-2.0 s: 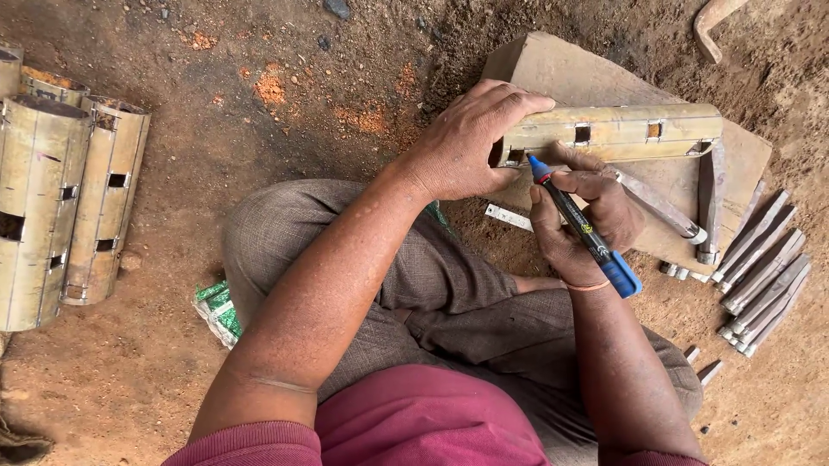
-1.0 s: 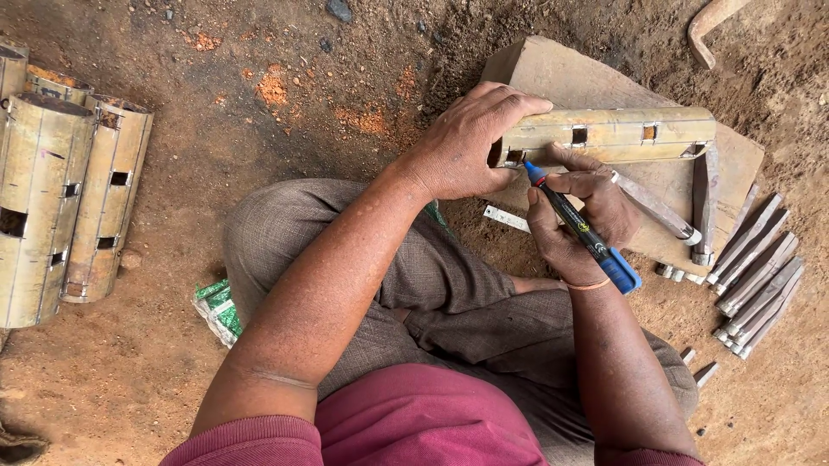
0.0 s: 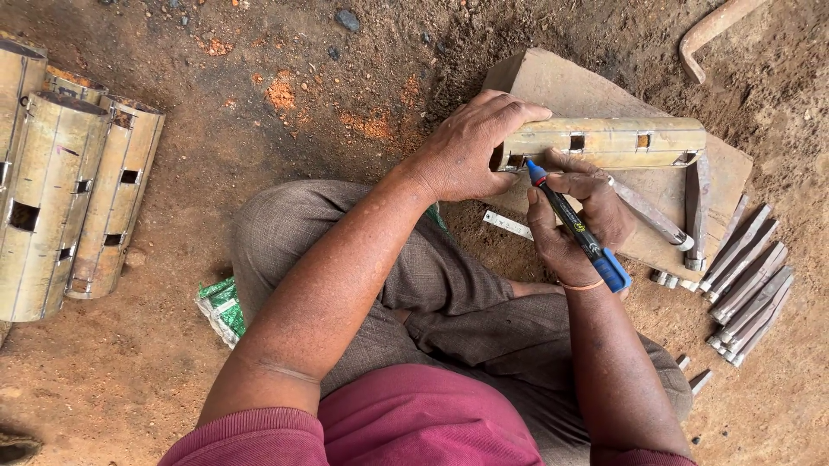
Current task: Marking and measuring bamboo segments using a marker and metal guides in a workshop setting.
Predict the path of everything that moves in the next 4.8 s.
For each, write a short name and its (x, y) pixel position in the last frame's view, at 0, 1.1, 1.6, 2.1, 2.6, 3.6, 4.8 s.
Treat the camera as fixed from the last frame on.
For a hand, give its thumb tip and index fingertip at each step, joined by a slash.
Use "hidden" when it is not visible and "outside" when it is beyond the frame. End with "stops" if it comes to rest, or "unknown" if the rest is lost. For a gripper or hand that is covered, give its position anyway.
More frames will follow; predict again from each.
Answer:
blue and black marker: (576, 225) (691, 234) (612, 235) (595, 248) (599, 254) (579, 279) (512, 246)
tapered metal chisel: (644, 211) (644, 211) (644, 211) (626, 227) (619, 227) (610, 233) (556, 192)
left hand: (521, 181)/(545, 111) (521, 181)/(550, 118) (516, 172)/(527, 106) (511, 166)/(516, 97) (510, 169)/(518, 98) (512, 171)/(532, 101) (497, 173)/(540, 111)
right hand: (533, 184)/(558, 183) (667, 199)/(694, 177) (635, 228)/(635, 211) (607, 238)/(614, 233) (573, 241)/(616, 236) (565, 248)/(593, 251) (495, 219)/(529, 216)

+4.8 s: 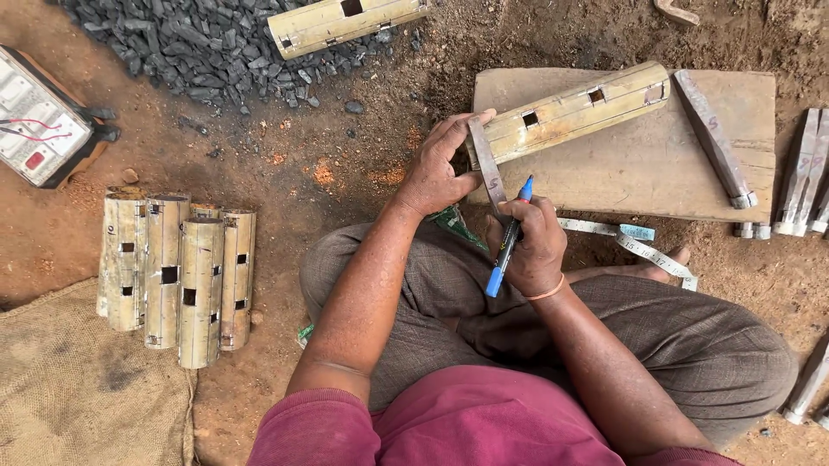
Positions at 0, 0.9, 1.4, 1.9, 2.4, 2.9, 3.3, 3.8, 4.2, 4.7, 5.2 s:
bamboo segment with square holes: (567, 115) (566, 114) (575, 115) (577, 117) (572, 115) (568, 120) (563, 135) (572, 148) (569, 151) (561, 138) (567, 137)
blue and black marker: (509, 237) (508, 235) (510, 236) (511, 236) (506, 235) (511, 236) (594, 243) (567, 285) (556, 278) (684, 191) (687, 178)
tapered metal chisel: (491, 175) (486, 176) (494, 177) (501, 178) (490, 178) (492, 177) (569, 175) (531, 236) (526, 231) (670, 121) (696, 119)
left hand: (485, 177)/(490, 113) (483, 175)/(488, 109) (489, 175)/(495, 112) (488, 177)/(496, 115) (485, 177)/(491, 114) (485, 181)/(491, 116) (505, 171)/(486, 116) (503, 192)/(503, 150) (497, 194)/(502, 153) (497, 171)/(480, 139) (502, 173)/(490, 131)
right hand: (489, 217)/(509, 204) (488, 217)/(506, 203) (493, 218)/(509, 204) (497, 223)/(512, 203) (490, 217)/(505, 201) (493, 218)/(509, 203) (564, 218)/(590, 207) (544, 280)/(552, 255) (540, 275)/(543, 248) (664, 169)/(684, 163) (686, 163)/(690, 155)

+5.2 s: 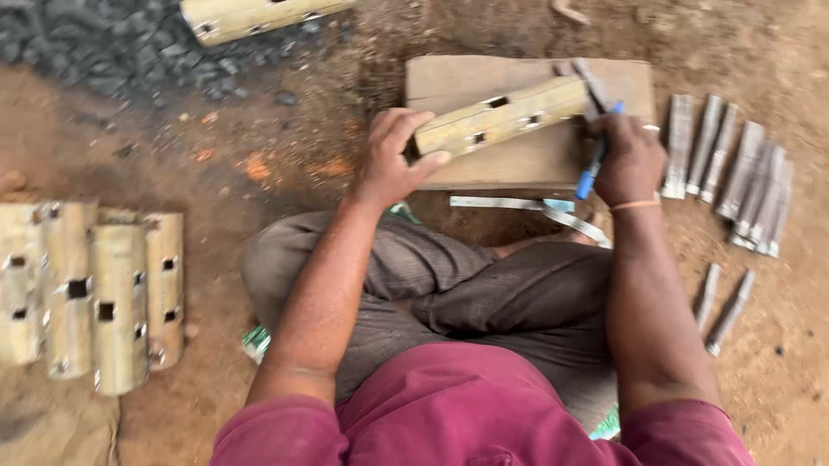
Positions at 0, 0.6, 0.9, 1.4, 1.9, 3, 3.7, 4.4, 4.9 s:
blue and black marker: (598, 153) (611, 142) (592, 166) (499, 177) stops
left hand: (444, 155)/(429, 115) (447, 159)/(449, 112) (451, 163)/(444, 123) (450, 168)/(445, 109) stops
right hand: (596, 140)/(599, 132) (574, 130)/(595, 111) (559, 154)/(543, 135) (449, 162)/(462, 152) (450, 158)/(460, 148) (451, 162)/(459, 152) stops

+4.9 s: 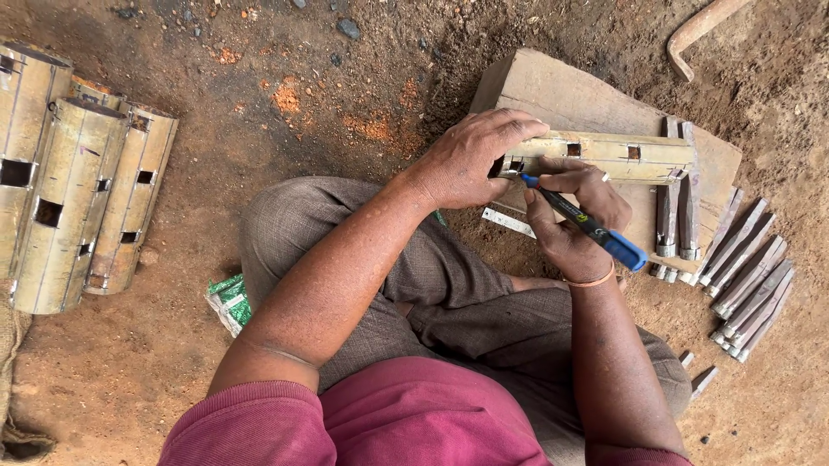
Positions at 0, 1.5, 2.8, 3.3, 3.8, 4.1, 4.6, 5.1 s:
bamboo segment with square holes: (593, 155) (537, 161) (538, 155) (534, 134) (543, 122) (531, 147) (532, 135) (530, 147)
blue and black marker: (582, 220) (681, 232) (661, 220) (713, 217) (714, 224) (714, 217) (666, 199) (681, 197)
left hand: (509, 183)/(543, 127) (500, 170)/(542, 133) (501, 161)/(550, 133) (506, 152)/(547, 109) (518, 152)/(566, 94) (507, 186)/(542, 131) (502, 179)/(538, 103) (521, 191)/(558, 109)
right hand: (529, 187)/(545, 183) (637, 198)/(654, 199) (624, 197)/(636, 194) (683, 181)/(699, 184) (707, 178)/(722, 168) (714, 173)/(727, 166) (657, 185)/(675, 172) (663, 176)/(687, 166)

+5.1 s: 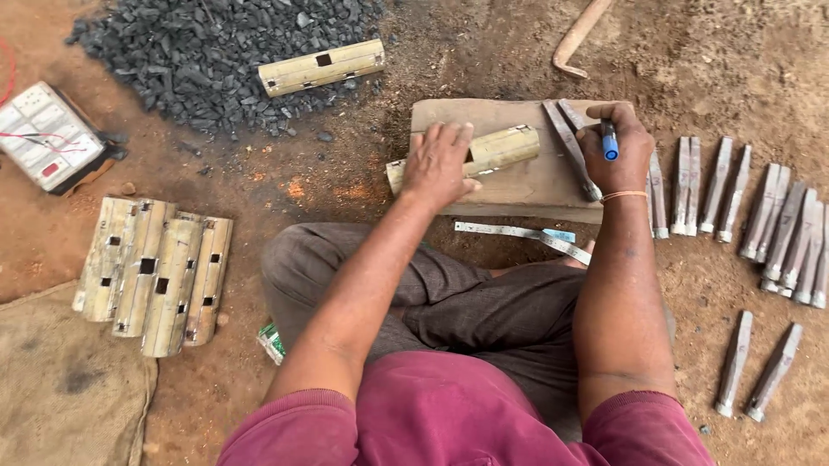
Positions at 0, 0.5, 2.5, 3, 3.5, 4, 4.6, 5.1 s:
bamboo segment with square holes: (462, 158) (447, 143) (488, 127) (501, 115) (535, 127) (496, 141) (493, 149) (493, 149)
blue and black marker: (609, 138) (648, 131) (570, 123) (594, 126) (625, 130) (595, 166) (610, 174) (586, 172)
left hand: (476, 193)/(466, 124) (449, 181)/(447, 123) (486, 142)/(495, 110) (504, 118)/(512, 87) (522, 136)/(532, 110) (487, 158)/(499, 120) (500, 180)/(498, 126) (500, 177)/(501, 123)
right hand: (583, 130)/(594, 113) (619, 102)/(625, 89) (562, 140)/(567, 139) unknown

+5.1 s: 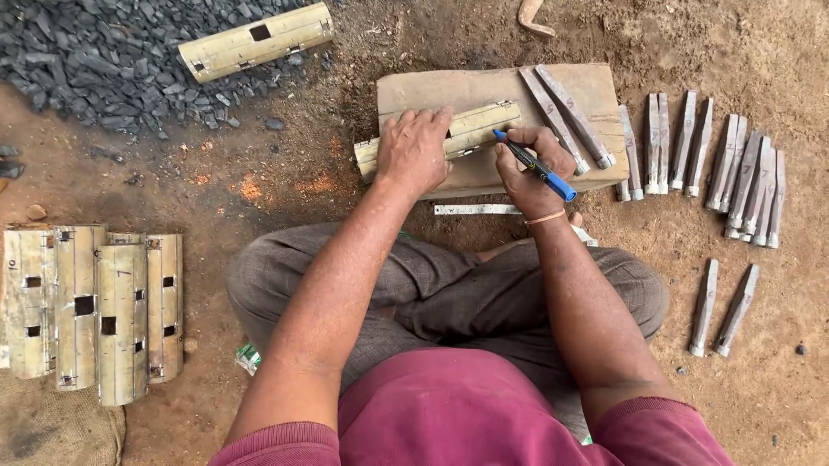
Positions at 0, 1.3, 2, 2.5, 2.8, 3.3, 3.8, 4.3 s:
bamboo segment with square holes: (438, 140) (439, 143) (438, 144) (438, 142) (437, 142) (441, 143) (437, 144) (412, 142)
left hand: (447, 169)/(443, 111) (443, 171)/(445, 115) (440, 168)/(444, 114) (438, 165)/(443, 115) (434, 164)/(442, 114) (434, 157)/(447, 114) (429, 156)/(441, 115) (435, 177)/(438, 118)
right hand: (502, 143)/(515, 138) (497, 144)/(509, 138) (499, 145)/(510, 143) (500, 145)/(509, 141) (503, 141)/(513, 138) (501, 141)/(511, 136) (501, 142)/(511, 140) (500, 132)/(513, 113)

